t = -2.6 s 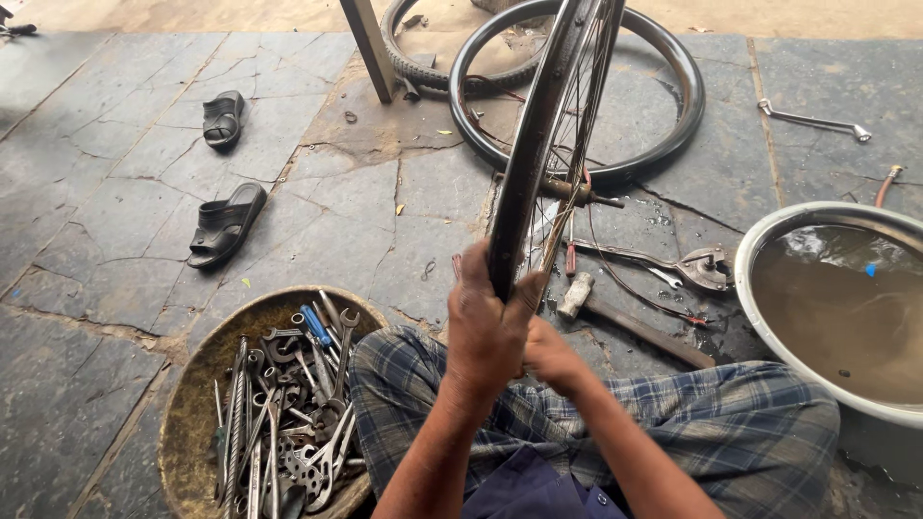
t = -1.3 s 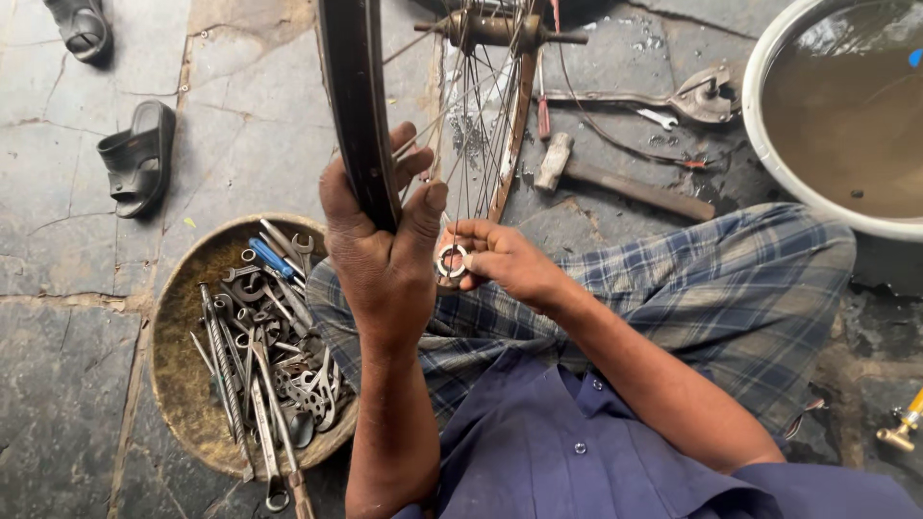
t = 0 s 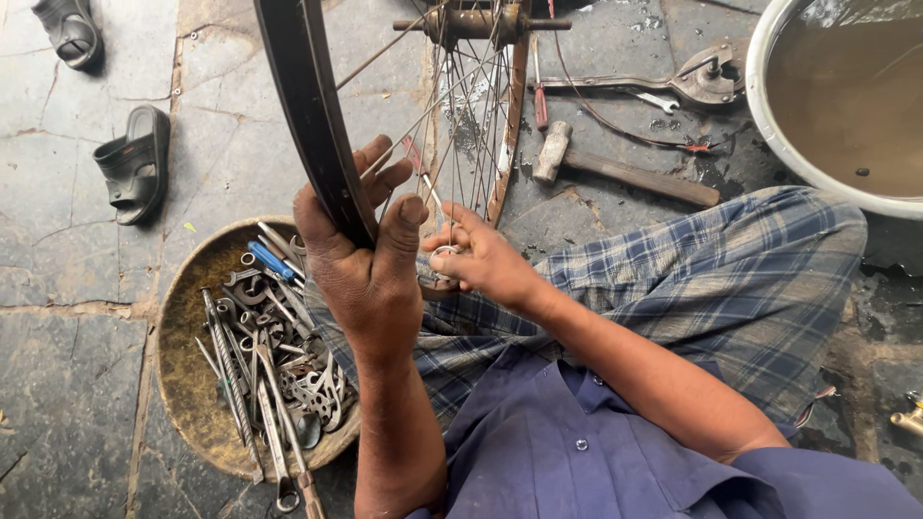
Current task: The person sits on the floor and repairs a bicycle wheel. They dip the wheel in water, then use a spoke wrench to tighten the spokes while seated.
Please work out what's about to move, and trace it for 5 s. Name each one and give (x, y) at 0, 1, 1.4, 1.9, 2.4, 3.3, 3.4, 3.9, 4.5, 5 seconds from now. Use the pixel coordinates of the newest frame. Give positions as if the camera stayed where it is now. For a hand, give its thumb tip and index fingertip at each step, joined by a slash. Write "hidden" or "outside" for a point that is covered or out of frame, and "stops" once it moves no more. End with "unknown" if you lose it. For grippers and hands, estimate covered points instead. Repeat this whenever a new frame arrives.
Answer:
spoked bicycle wheel: (425, 72) (408, 43) (396, 37) (385, 42) (363, 43) (366, 39) (362, 37) (348, 42) (344, 43) (363, 46)
round metal spoke wrench: (446, 259) (445, 268) (441, 270) (436, 273) (431, 275) (437, 253) (439, 252) (442, 273) (437, 271) hidden
left hand: (414, 204)/(358, 169) (412, 210)/(361, 174) (410, 205)/(357, 168) (416, 211)/(357, 170) (377, 212)/(331, 182) (399, 214)/(345, 181) (396, 213)/(342, 181) (389, 206)/(338, 175) (377, 202)/(328, 173) (405, 209)/(352, 174)
right hand: (438, 256)/(442, 207) (437, 247)/(432, 224) (426, 252)/(428, 235) (431, 253)/(426, 243) (430, 263)/(418, 237) (420, 259)/(426, 237) (420, 259)/(426, 235) (423, 263)/(416, 244) (437, 266)/(418, 242) (427, 260)/(425, 239)

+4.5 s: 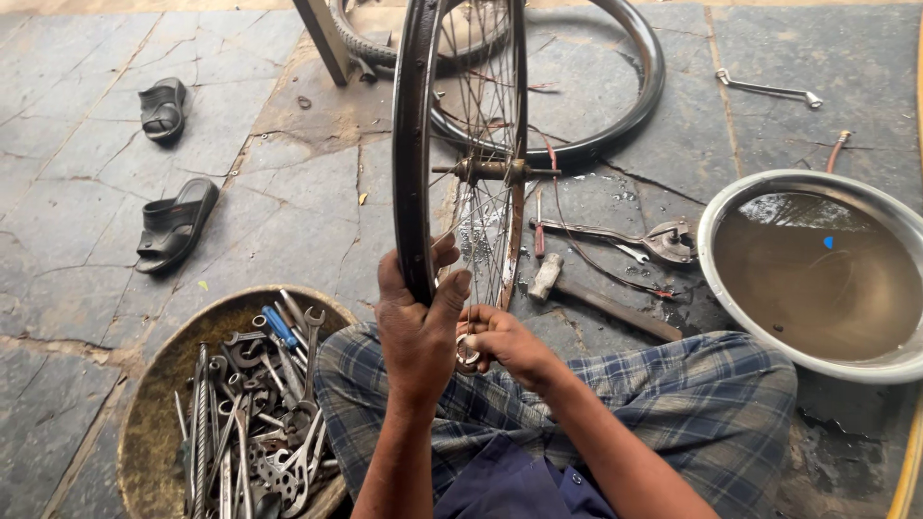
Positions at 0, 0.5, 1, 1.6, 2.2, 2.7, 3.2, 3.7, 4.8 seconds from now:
spoked bicycle wheel: (472, 167) (482, 172) (496, 175) (504, 175) (495, 178) (490, 169) (487, 167) (486, 166) (519, 168)
left hand: (460, 273)/(429, 244) (478, 283)/(446, 249) (498, 292)/(462, 256) (488, 285)/(456, 258) (478, 282)/(447, 260) (464, 285)/(435, 250) (452, 279)/(424, 248) (443, 297)/(418, 234) (480, 302)/(466, 241)
right hand: (468, 344)/(454, 321) (461, 336)/(461, 320) (459, 345)/(463, 323) (463, 348)/(460, 338) (452, 339)/(449, 322) (449, 331)/(453, 315) (457, 339)/(444, 320) (458, 341)/(460, 301) (475, 330)/(462, 330)

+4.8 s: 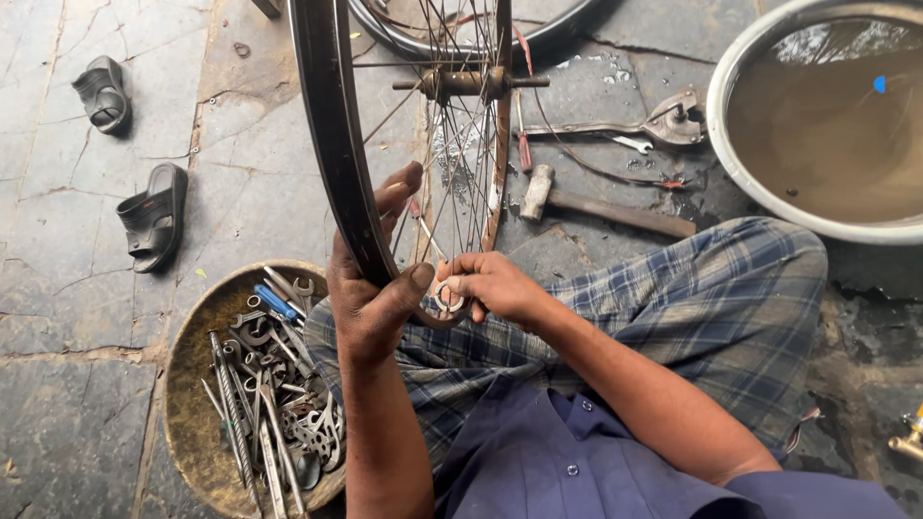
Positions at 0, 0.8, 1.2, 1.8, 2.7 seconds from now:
spoked bicycle wheel: (433, 94) (446, 140) (443, 142) (427, 139) (501, 147)
round metal spoke wrench: (448, 296) (481, 274) (472, 277) (459, 282) hidden
left hand: (430, 269)/(395, 202) (433, 268)/(398, 201) (430, 260)/(395, 199) (411, 264)/(373, 206) (548, 244)/(507, 166)
right hand: (455, 282)/(443, 284) (483, 261)/(470, 241) (533, 245)/(521, 236) (462, 273)/(454, 269) (504, 283)/(507, 265)

